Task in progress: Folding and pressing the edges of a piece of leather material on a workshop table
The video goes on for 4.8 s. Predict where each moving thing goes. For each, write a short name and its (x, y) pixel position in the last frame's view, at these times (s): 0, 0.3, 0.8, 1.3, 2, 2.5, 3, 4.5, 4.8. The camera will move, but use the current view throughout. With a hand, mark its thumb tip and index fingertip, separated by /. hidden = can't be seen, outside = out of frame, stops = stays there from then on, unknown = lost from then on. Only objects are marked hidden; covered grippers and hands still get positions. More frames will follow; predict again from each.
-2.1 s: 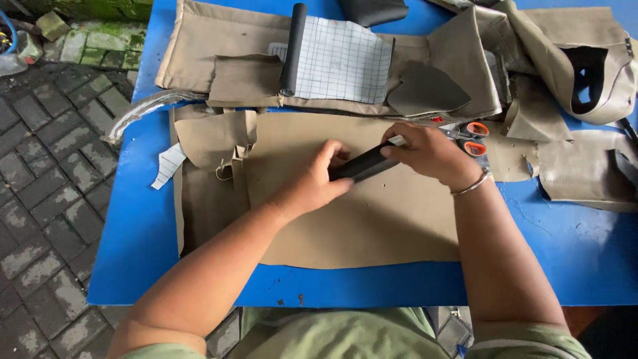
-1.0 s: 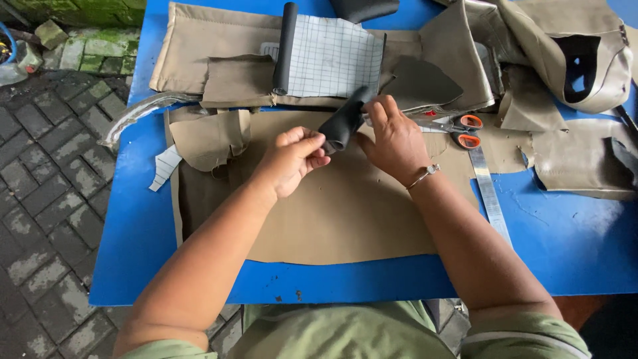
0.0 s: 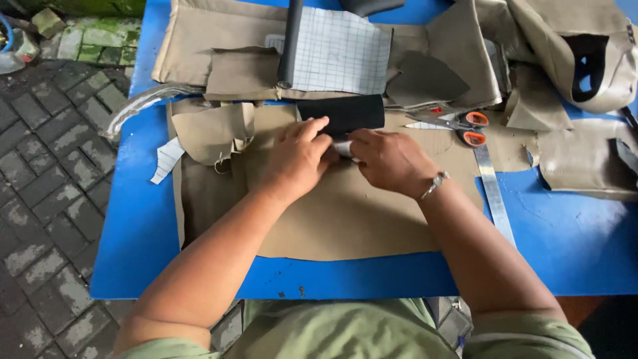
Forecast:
black leather sheet with white grid backing: (342, 120) (349, 105) (344, 109) stops
small white stick: (344, 149) (350, 147) (361, 144) (371, 141) (324, 154) (350, 154) (381, 158) (361, 174) (364, 169)
left hand: (331, 160)/(329, 146) (335, 165)/(336, 161) (336, 169)/(330, 170) (317, 171)/(319, 152) (299, 173)/(308, 156) (301, 172)/(311, 153) (301, 173)/(314, 152) (325, 179)/(322, 169) (326, 170)/(324, 163)
right hand: (361, 161)/(358, 152) (372, 133)/(365, 93) (363, 147)/(366, 130) (368, 147)/(369, 143) (311, 157)/(313, 153) (336, 156)/(338, 153) (367, 160)/(368, 155) (355, 177)/(357, 169) (357, 174)/(355, 164)

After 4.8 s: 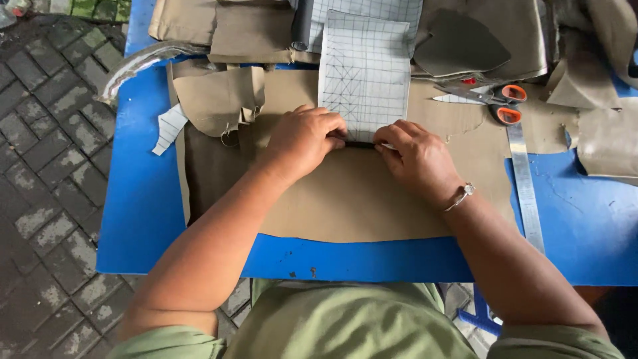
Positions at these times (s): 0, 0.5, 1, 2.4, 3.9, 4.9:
left hand: (345, 145)/(342, 137) (346, 145)/(341, 151) (370, 196)/(360, 150) (347, 152)/(345, 157) (341, 139)/(344, 140) (347, 135)/(345, 140)
right hand: (379, 151)/(377, 139) (381, 149)/(377, 141) (381, 148)/(378, 141) (394, 151)/(395, 149) (385, 152)/(384, 145) (387, 139)/(389, 134)

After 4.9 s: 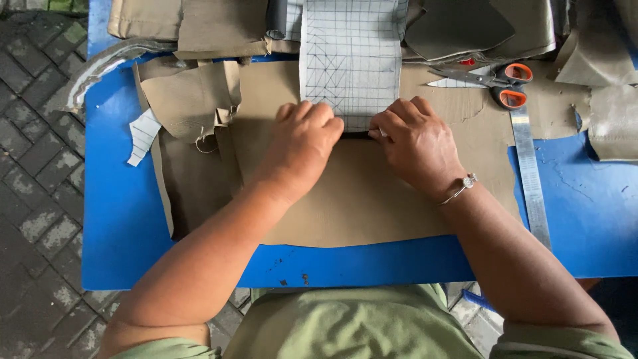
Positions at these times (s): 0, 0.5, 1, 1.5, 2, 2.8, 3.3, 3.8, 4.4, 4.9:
small white stick: (382, 133) (384, 135) (392, 129) (395, 126) (396, 128) (399, 89) (325, 97) (360, 100) (317, 100) (394, 105)
left hand: (333, 132)/(331, 137) (319, 127)/(325, 137) (322, 130)/(321, 129) (325, 131)/(323, 130) (363, 179)/(361, 135) (373, 183)/(356, 131) (359, 175)/(347, 143) (370, 188)/(353, 134) (366, 185)/(345, 144) (371, 186)/(355, 136)
right hand: (377, 133)/(379, 128) (383, 140)/(382, 131) (384, 132)/(389, 125) (387, 128)/(393, 122) (390, 130)/(397, 124) (378, 88)/(375, 96) (306, 101)/(303, 103) (337, 108)/(338, 98) (301, 109)/(301, 101) (375, 112)/(376, 105)

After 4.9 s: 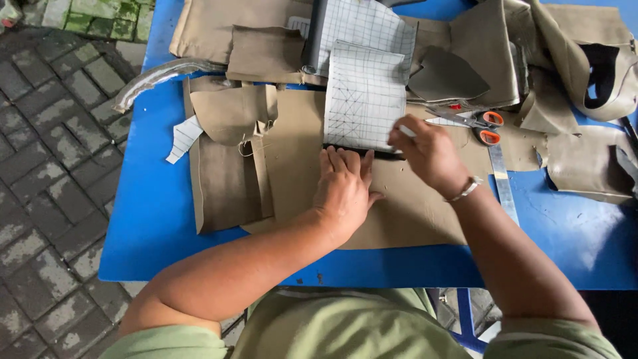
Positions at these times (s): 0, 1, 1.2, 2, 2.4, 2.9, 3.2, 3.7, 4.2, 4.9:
small white stick: (406, 131) hidden hidden hidden (389, 162) (387, 161) (388, 156) (395, 156) (402, 155) (406, 148)
left hand: (381, 199)/(370, 155) (367, 182)/(372, 155) (354, 167)/(356, 156) (350, 154)/(348, 159) (351, 149)/(349, 153) (354, 157)/(352, 157) (349, 152)/(358, 148) (362, 153)/(364, 156) (362, 160)/(357, 164) (358, 156)/(357, 159)
right hand: (390, 135)/(391, 129) (396, 150)/(396, 145) (383, 163)/(387, 150) (382, 166)/(388, 159) (383, 163)/(388, 160) (383, 162)/(388, 160) (383, 161)/(385, 153) (385, 157)/(388, 154) (395, 161)/(397, 152) (395, 160)/(397, 152)

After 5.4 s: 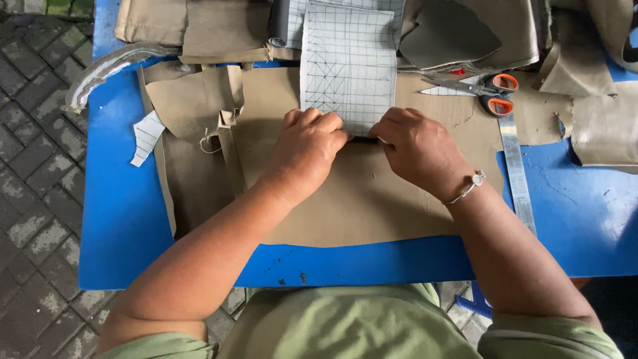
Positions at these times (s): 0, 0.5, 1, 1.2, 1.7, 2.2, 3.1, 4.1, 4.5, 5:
small white stick: (388, 134) (378, 140) (378, 140) (378, 140) (375, 146) (375, 143) stops
left hand: (338, 143)/(336, 149) (323, 140)/(322, 130) (322, 139)/(317, 136) (318, 136)/(314, 128) (323, 139)/(319, 145) (320, 133)/(318, 140) (320, 134)/(318, 135) (324, 138)/(321, 134) (327, 136)/(324, 133) (331, 136)/(328, 141)

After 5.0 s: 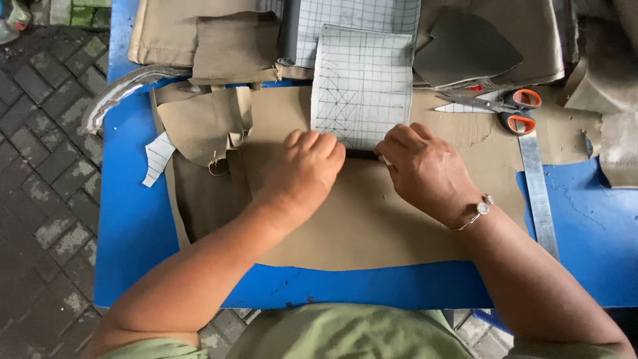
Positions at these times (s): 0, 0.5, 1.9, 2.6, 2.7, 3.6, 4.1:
black leather sheet with white grid backing: (363, 92) (361, 92) (348, 98) stops
small white stick: (386, 161) hidden hidden (413, 133) (399, 124) (367, 136) (347, 134)
left hand: (338, 155)/(334, 160) (363, 191)/(355, 157) (353, 191)/(347, 169) (381, 214)/(372, 164) (380, 214)/(370, 164) (381, 218)/(371, 168) (379, 220)/(368, 179)
right hand: (390, 161)/(390, 158) (393, 158)/(391, 160) (382, 156)/(375, 161) (389, 138)/(383, 127) (375, 129)/(383, 126) (348, 141)/(348, 138) (330, 140)/(332, 136)

